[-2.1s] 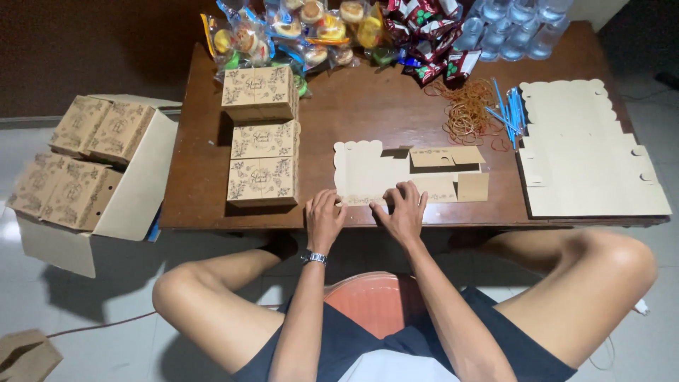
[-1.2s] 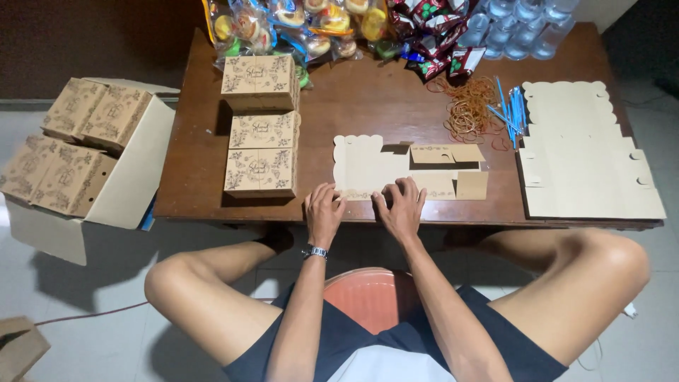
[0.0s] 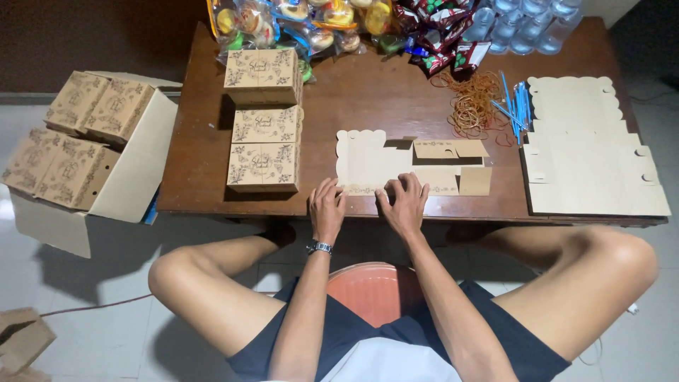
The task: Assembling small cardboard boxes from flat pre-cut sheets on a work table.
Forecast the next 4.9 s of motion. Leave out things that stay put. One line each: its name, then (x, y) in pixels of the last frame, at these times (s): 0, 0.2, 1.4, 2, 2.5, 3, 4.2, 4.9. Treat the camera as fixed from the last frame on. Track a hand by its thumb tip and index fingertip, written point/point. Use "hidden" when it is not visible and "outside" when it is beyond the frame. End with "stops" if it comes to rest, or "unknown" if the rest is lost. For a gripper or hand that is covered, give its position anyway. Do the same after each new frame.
left hand: (345, 195)/(342, 191) (342, 194)/(341, 191) (354, 173)/(367, 130) (354, 156)/(369, 132) (372, 163)/(371, 148) (385, 161)/(386, 144) (365, 162)/(361, 145) (358, 162)/(350, 145)

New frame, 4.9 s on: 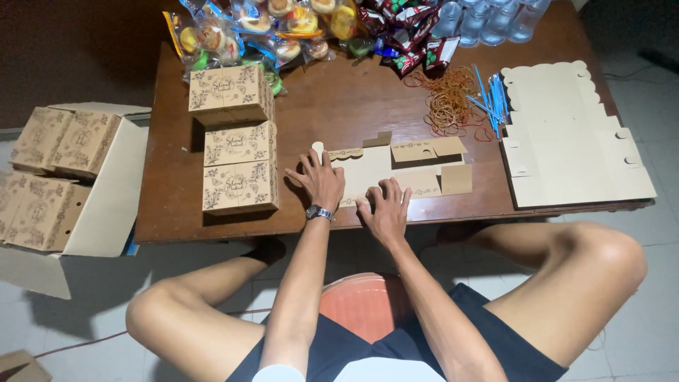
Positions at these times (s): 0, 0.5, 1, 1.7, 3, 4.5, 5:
left hand: (335, 172)/(326, 155) (368, 167)/(361, 151) (322, 161)/(319, 137) (321, 164)/(321, 149) (322, 169)/(321, 153) (334, 171)/(335, 159) (361, 168)/(359, 155)

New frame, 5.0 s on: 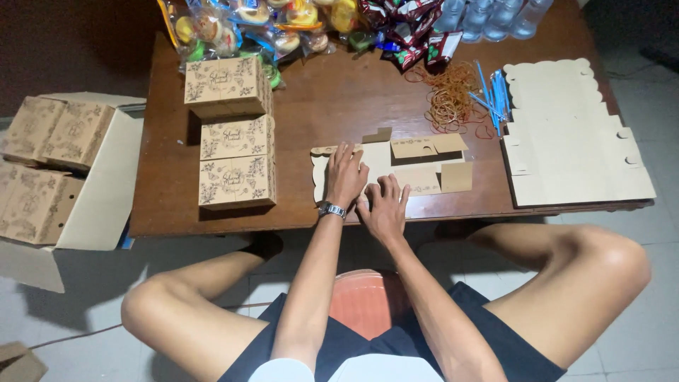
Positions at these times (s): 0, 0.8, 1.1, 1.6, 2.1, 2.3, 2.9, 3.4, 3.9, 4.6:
left hand: (359, 165)/(358, 153) (326, 197)/(315, 184) (328, 173)/(328, 155) (327, 165)/(329, 146) (326, 165)/(327, 148) (326, 168)/(319, 149) (326, 210)/(324, 189) (330, 202)/(335, 193) (332, 185)/(325, 164) (342, 183)/(327, 150)
right hand: (359, 201)/(369, 195) (356, 200)/(368, 196) (356, 200)/(368, 196) (358, 198)/(362, 186) (354, 202)/(367, 210) (353, 207)/(367, 208) (353, 206)/(367, 201) stops

